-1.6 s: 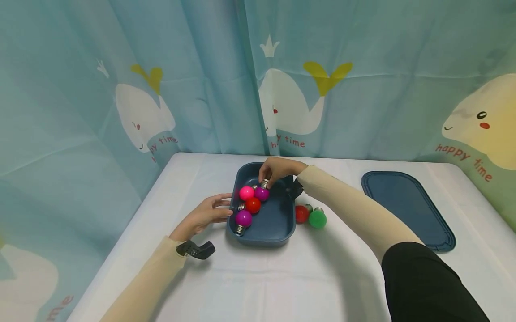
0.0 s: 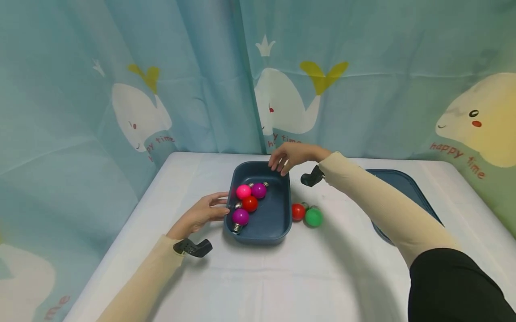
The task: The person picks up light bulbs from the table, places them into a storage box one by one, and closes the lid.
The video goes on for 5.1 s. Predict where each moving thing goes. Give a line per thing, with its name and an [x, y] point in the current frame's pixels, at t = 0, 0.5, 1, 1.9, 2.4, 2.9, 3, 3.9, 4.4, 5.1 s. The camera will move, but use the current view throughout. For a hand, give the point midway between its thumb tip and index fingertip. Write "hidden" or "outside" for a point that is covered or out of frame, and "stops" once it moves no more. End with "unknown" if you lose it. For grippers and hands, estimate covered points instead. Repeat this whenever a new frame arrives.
green light bulb: [314, 217] [314, 217] [314, 217] [314, 217] [315, 217] [315, 217] [315, 217] [322, 206] [311, 183] [276, 185]
right hand: [276, 172] [298, 187] [319, 207] [317, 213] [319, 217] [319, 217] [321, 217] [328, 202] [316, 179] [279, 179]

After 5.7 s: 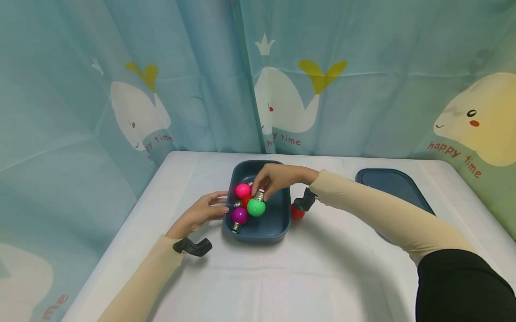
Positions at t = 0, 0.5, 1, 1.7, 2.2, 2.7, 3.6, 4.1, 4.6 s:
green light bulb: [256, 207] [254, 221] [255, 228] [256, 226] [259, 225] stops
right hand: [258, 200] [254, 214] [254, 221] [258, 218] [260, 217] [261, 214] [276, 195] [301, 195] [308, 201]

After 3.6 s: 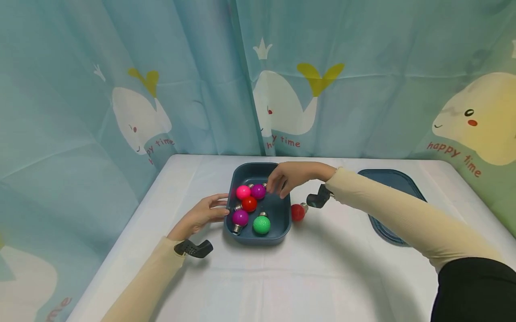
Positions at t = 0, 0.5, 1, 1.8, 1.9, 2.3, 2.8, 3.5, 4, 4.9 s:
red light bulb: [298, 212] [298, 212] [298, 212] [299, 212] [299, 212] [300, 214] [299, 213] [304, 208] [303, 194] [276, 189]
right hand: [275, 196] [300, 196] [308, 202] [303, 207] [303, 208] [302, 211] [304, 211] [311, 205] [311, 189] [280, 183]

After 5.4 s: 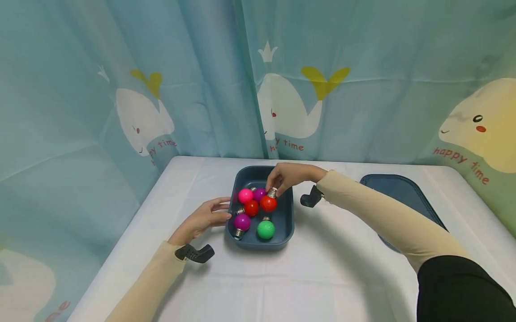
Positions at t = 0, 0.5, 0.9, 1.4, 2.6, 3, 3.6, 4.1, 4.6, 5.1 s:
red light bulb: [268, 203] [266, 209] [268, 210] [270, 211] [272, 210] [281, 211] stops
left hand: [230, 208] [231, 207] [231, 207] [231, 207] [231, 207] [231, 207] [230, 205] [221, 194] [233, 184] [263, 177]
right hand: [271, 196] [268, 201] [270, 201] [272, 203] [273, 200] [275, 195] [279, 190] [287, 187] [313, 180] [336, 177]

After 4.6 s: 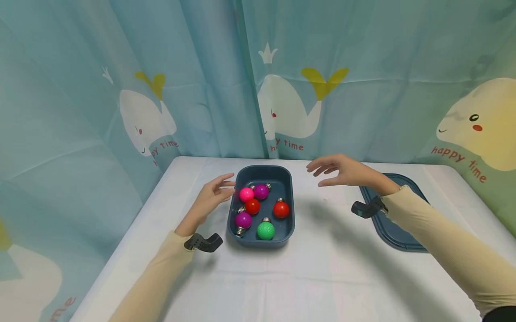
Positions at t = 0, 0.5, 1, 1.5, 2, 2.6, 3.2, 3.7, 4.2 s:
left hand: [234, 182] [263, 176] [301, 179] [332, 182] [355, 187] [362, 188] [363, 193] [364, 194] [367, 195]
right hand: [313, 179] [335, 175] [367, 174] [389, 174] [402, 179] [414, 184] [427, 189] [434, 197] [433, 199]

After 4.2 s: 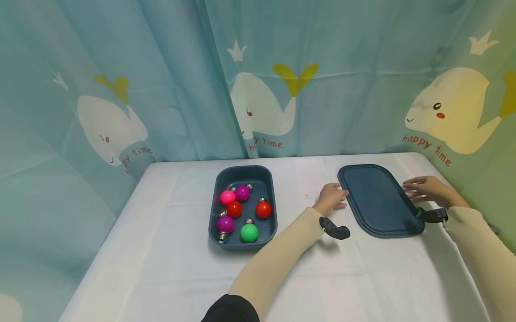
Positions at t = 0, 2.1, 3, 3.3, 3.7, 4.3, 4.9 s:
dark blue box lid: [379, 200] [373, 181] [370, 171] [364, 168] [364, 163] [362, 146] [337, 150]
left hand: [345, 188] [337, 174] [336, 159] [327, 155] [322, 153] [317, 152] [302, 151]

